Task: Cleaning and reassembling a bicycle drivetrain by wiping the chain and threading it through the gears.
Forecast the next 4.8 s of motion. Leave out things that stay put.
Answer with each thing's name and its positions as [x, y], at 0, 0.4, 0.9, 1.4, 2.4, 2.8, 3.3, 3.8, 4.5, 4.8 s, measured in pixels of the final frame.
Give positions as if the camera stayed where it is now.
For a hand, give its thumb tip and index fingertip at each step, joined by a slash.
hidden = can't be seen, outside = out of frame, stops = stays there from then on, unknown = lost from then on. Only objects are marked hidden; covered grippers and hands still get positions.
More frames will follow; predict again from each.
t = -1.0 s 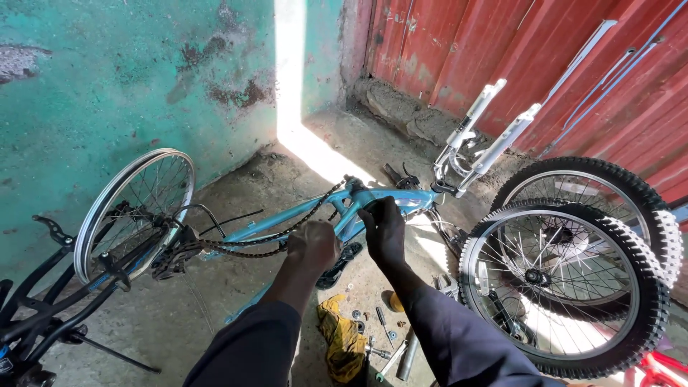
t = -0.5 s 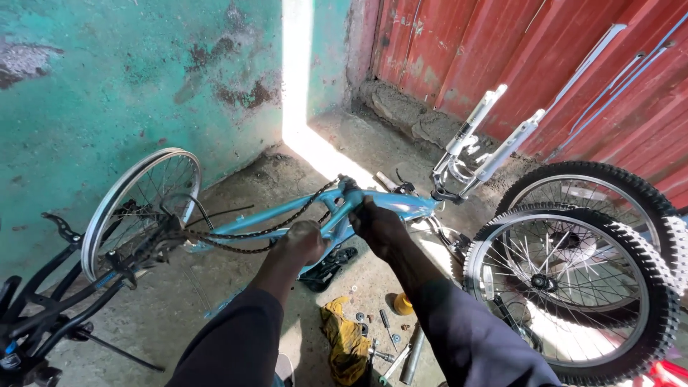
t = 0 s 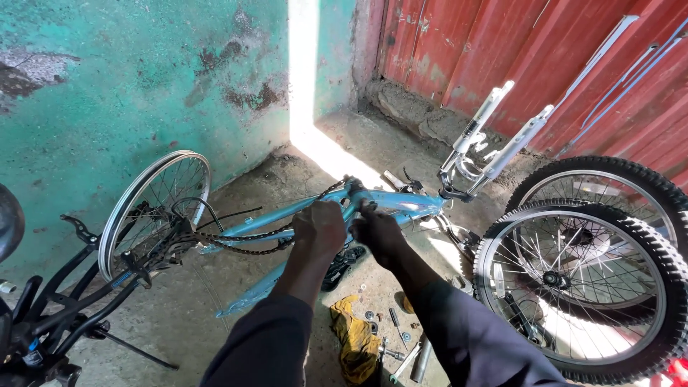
right hand: [360, 208]/[358, 216] [357, 206]/[374, 212] [370, 197]/[367, 212] [374, 200]/[364, 211] [375, 201]/[363, 215] [354, 215]/[372, 209] [360, 202]/[379, 209] [382, 195]/[363, 213] [354, 214]/[371, 211] [377, 196]/[367, 209]

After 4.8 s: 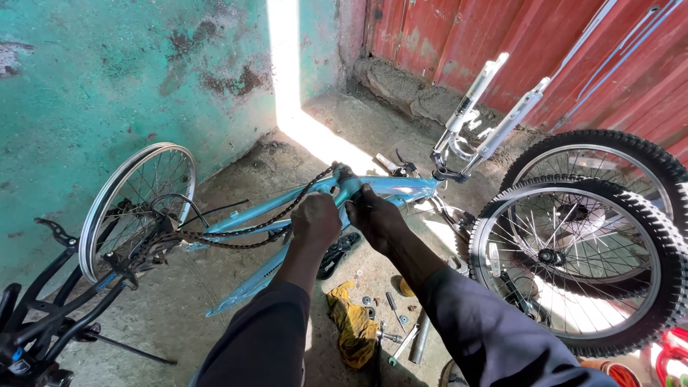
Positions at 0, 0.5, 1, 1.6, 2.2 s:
left hand: [328, 215]/[321, 216] [337, 199]/[326, 200] [340, 209]/[330, 207] [339, 202]/[333, 202] [338, 202]/[331, 201]
right hand: [370, 182]/[360, 196] [380, 177]/[362, 190] [353, 193]/[370, 187] stops

